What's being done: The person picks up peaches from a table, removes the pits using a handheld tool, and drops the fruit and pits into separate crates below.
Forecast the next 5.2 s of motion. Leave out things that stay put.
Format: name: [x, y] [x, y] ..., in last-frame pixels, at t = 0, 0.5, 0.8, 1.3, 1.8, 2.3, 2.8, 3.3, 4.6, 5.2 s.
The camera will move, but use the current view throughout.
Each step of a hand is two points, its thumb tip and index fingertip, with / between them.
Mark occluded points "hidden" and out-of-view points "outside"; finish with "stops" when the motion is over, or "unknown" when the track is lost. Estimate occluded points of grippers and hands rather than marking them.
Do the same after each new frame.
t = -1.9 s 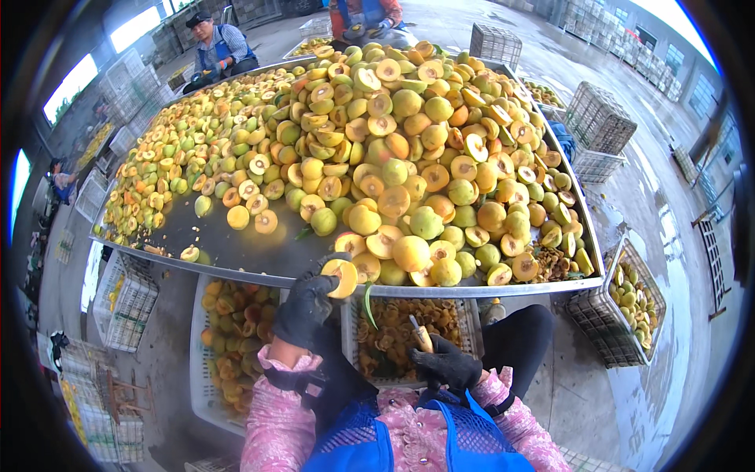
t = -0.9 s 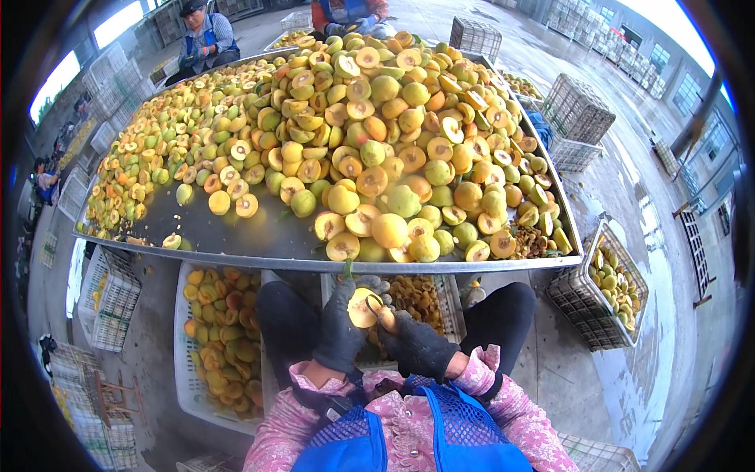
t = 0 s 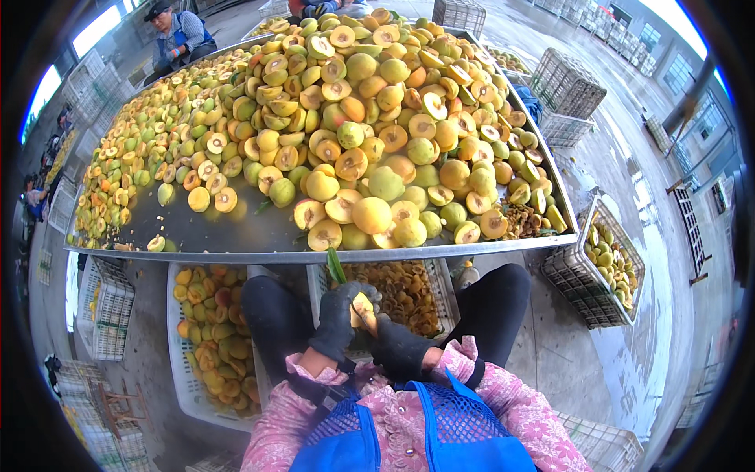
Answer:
wooden-handled pitting tool: [367, 319] [367, 327] [367, 322] [371, 328] [368, 332] [363, 326] [384, 318] [388, 314] [401, 270] [390, 282]
yellow peach half: [361, 309] [362, 318] [360, 313] [365, 315] [367, 317] [363, 311] [345, 310] hidden hidden hidden
red-tinged yellow peach half: [309, 214] [309, 214] [309, 214] [309, 214] [309, 214] [309, 214] [309, 214] [309, 214] [377, 284] [364, 284]
left hand: [359, 289]/[372, 293] [362, 300]/[371, 305] [358, 295]/[370, 297] [363, 298]/[371, 301] [366, 299]/[374, 302] [347, 291]/[366, 291] [333, 289]/[345, 287] [216, 291]/[215, 282] [373, 276]/[376, 265] [374, 277]/[374, 272]
right hand: [374, 347]/[361, 303] [367, 350]/[367, 336] [367, 352]/[365, 334] [371, 354]/[366, 347] [367, 352]/[364, 350] [360, 347]/[362, 347] [389, 337]/[381, 338] [386, 336]/[387, 334] [382, 288]/[382, 283] [377, 298]/[376, 295]

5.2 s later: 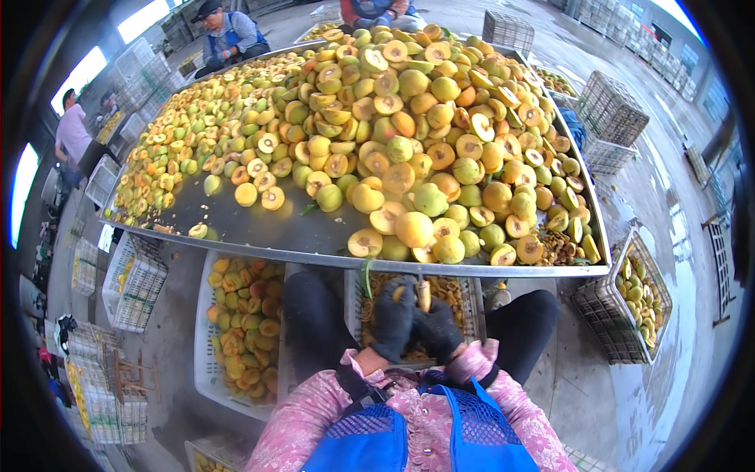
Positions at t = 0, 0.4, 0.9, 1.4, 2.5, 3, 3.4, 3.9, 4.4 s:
wooden-handled pitting tool: [423, 295] [417, 310] [416, 310] [405, 314] [391, 327] [389, 324] [391, 328] [413, 316] [415, 323]
red-tinged yellow peach half: [399, 294] [392, 293] [397, 299] [395, 302] [388, 314] [388, 310] [390, 315] [385, 313] hidden
left hand: [408, 288]/[409, 284] [374, 273]/[399, 273] [382, 277]/[408, 276] [382, 279]/[397, 276] [381, 295]/[394, 297] [382, 293]/[396, 295] [385, 295]/[401, 298] [373, 292]/[389, 295] [249, 298]/[242, 292]
right hand: [409, 308]/[409, 306] [410, 327]/[412, 326] [408, 323]/[411, 323] [392, 336]/[397, 310] [384, 348]/[383, 331] [383, 345]/[380, 344] [386, 347]/[384, 346] [409, 334]/[403, 335] [408, 336]/[413, 344]

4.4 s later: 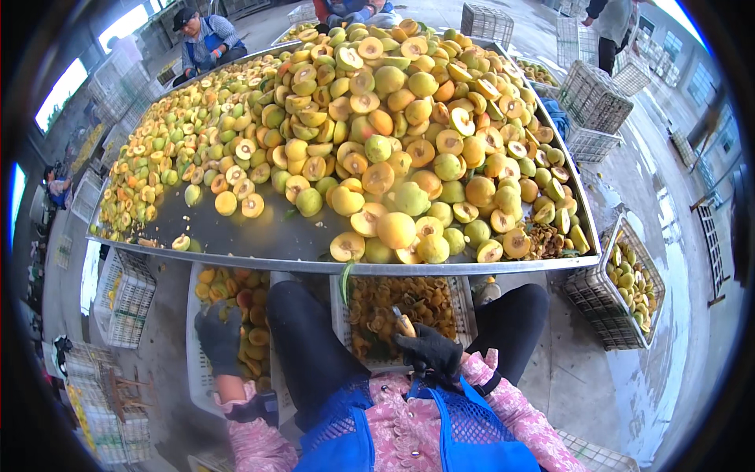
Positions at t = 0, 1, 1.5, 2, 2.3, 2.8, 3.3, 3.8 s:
wooden-handled pitting tool: [405, 324] [430, 296] [431, 292] [435, 289] [437, 305] [402, 312] [399, 321] [395, 333]
peach half with a leaf: [347, 247] [405, 294] [410, 304] [395, 303] [379, 301] [382, 308] [388, 312] [387, 323]
left hand: [236, 308]/[228, 302] [413, 296]/[406, 287] [400, 314]/[412, 302] [388, 292]/[398, 285] [364, 286]/[383, 277] [384, 298]/[391, 282] [377, 298]/[391, 290] [396, 318]/[400, 308]
right hand: [398, 338]/[404, 345] [404, 329]/[418, 294] [413, 325]/[416, 296] [420, 310]/[423, 306] [428, 336]/[433, 324] [397, 343]/[401, 312] [396, 349]/[391, 315] [393, 360]/[390, 347]

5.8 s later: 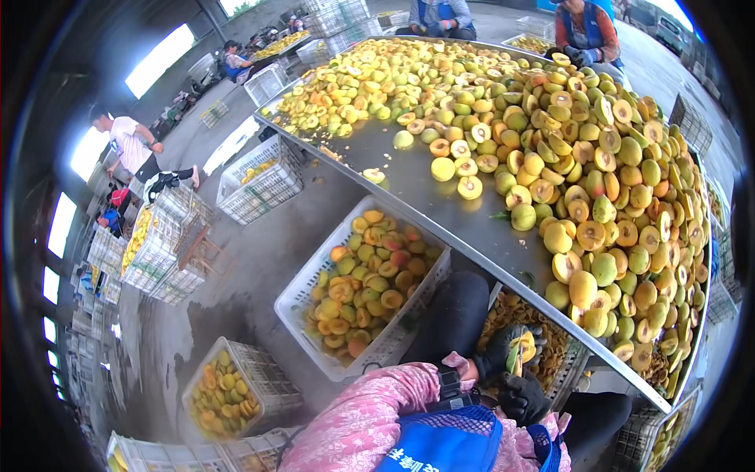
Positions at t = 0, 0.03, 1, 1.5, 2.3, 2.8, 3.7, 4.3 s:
wooden-handled pitting tool: [517, 363] [517, 364] [538, 373] [556, 366] [583, 363] [598, 367] [553, 360] [528, 366]
large yellow peach half: [566, 267] [566, 267] [566, 267] [559, 279] [567, 358] [582, 357] [547, 349] [529, 358]
left hand: [523, 329]/[537, 334] [523, 327]/[540, 329] [489, 252]/[486, 251] [550, 270]/[546, 260] [551, 356]/[561, 336] [516, 363]/[521, 350] [556, 348]/[561, 343] [537, 340]/[546, 343]
right hand: [507, 382]/[505, 380] [509, 381]/[507, 379] [528, 381]/[531, 382] [542, 376]/[542, 369] [562, 365]/[567, 353] [589, 367]/[584, 352] [535, 381]/[555, 347] [512, 394]/[526, 358]

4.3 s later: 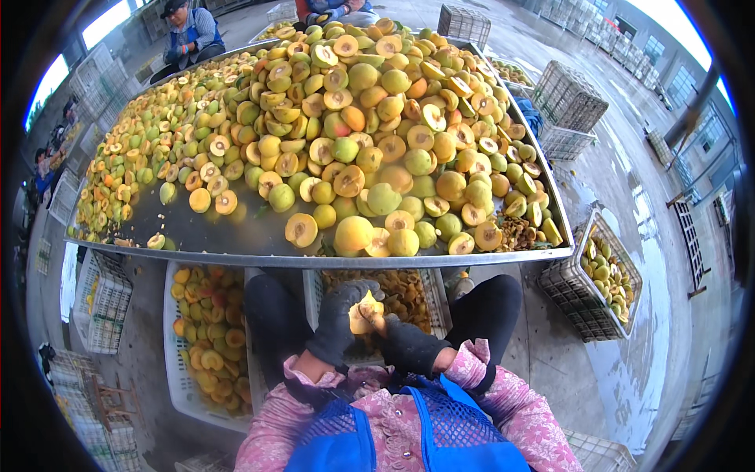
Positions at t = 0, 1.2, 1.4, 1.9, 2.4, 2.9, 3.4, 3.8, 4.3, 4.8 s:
wooden-handled pitting tool: [375, 319] [366, 330] [362, 326] [398, 314] [396, 313] [390, 313] [384, 307] [383, 310] [378, 309] [373, 319]
large yellow peach half: [365, 314] [367, 315] [364, 308] [235, 302] hidden hidden hidden hidden hidden hidden
orange-yellow peach half: [301, 229] [301, 229] [301, 229] [301, 229] [301, 229] [323, 241] [365, 293] [363, 298] [367, 300] [367, 305]
left hand: [361, 294]/[373, 291] [357, 295]/[374, 294] [344, 289]/[364, 285] [255, 301]/[249, 290] [279, 234]/[265, 222] [325, 237]/[322, 224] [347, 274]/[373, 271] [344, 280]/[375, 274] [348, 279]/[371, 273] [358, 283]/[376, 282]
right hand: [382, 350]/[367, 314] [364, 346]/[365, 355] [364, 343]/[364, 351] [390, 330]/[396, 336] [389, 329]/[395, 336] [382, 332]/[382, 328] [377, 329]/[377, 326] [374, 334]/[380, 325] [372, 336]/[374, 294] [362, 343]/[368, 330]

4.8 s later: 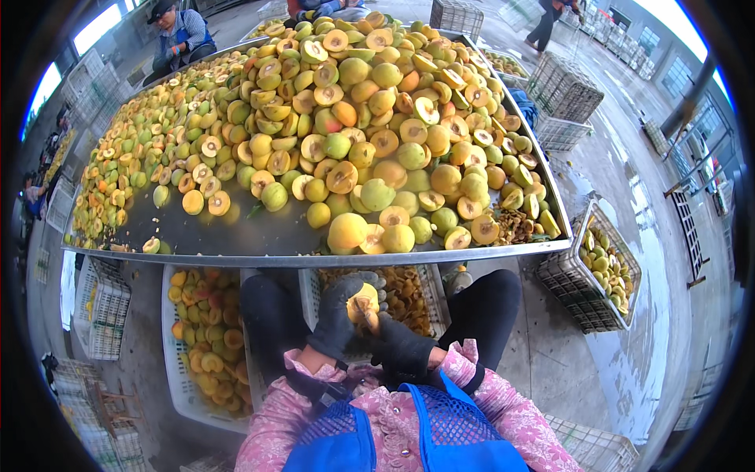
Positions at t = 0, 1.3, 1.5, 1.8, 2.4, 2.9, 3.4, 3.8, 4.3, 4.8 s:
wooden-handled pitting tool: [369, 317] [353, 311] [354, 295] [372, 306] [398, 301] [403, 287] [388, 297] [380, 300] [360, 303] [357, 300]
orange-yellow peach half: [362, 303] [346, 293] [338, 293] hidden hidden hidden hidden hidden hidden hidden
green-skinned peach half: [274, 196] hidden hidden hidden [272, 192] [274, 209] [327, 266] [335, 296] [331, 298] [341, 297]
left hand: [353, 281]/[371, 279] [356, 278]/[359, 271] [353, 267]/[354, 259] [287, 274]/[286, 265] [279, 205]/[269, 189] [258, 209]/[281, 201] [340, 275]/[341, 252] [341, 278]/[351, 271] [330, 281]/[349, 275] [333, 279]/[353, 270]
right hand: [359, 342]/[365, 328] [355, 328]/[348, 335] [362, 322]/[350, 322] [368, 326]/[366, 332] [392, 339]/[387, 325] [392, 310]/[393, 315] [384, 323]/[379, 315] [377, 319]/[372, 315] [361, 324]/[357, 307] [351, 318]/[355, 308]

